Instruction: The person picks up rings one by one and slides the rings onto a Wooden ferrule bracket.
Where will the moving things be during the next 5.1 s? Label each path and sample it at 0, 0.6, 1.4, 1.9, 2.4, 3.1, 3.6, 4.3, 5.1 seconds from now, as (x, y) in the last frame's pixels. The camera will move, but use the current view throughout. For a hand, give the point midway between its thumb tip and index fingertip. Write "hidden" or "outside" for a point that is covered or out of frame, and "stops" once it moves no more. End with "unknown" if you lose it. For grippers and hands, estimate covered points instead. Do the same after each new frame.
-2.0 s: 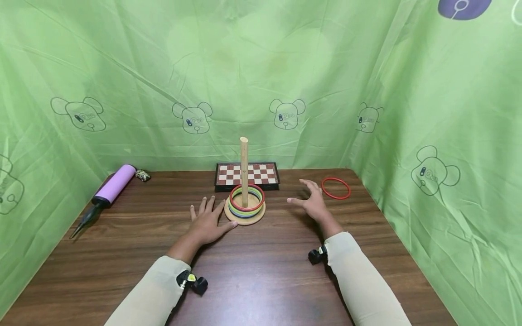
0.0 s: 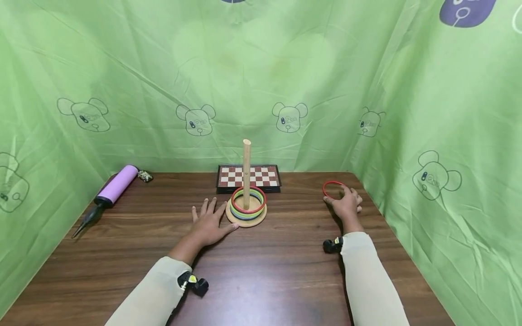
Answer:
red plastic ring: (337, 191) (337, 191) (335, 191) (332, 190) (322, 183) (312, 173) (308, 166) (292, 158) (265, 145)
right hand: (333, 192) (335, 192) (335, 191) (331, 190) (321, 185) (312, 174) (307, 170) (292, 161) (265, 152)

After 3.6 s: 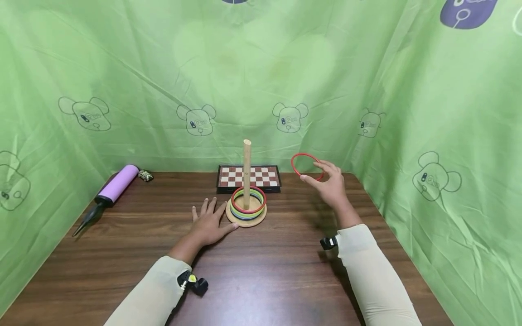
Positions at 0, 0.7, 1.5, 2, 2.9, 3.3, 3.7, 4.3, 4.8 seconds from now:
red plastic ring: (308, 167) (292, 158) (265, 145) (255, 154) (252, 180) (250, 188) (249, 195) stops
right hand: (307, 170) (292, 161) (265, 152) (255, 161) (252, 185) (250, 193) (249, 199) stops

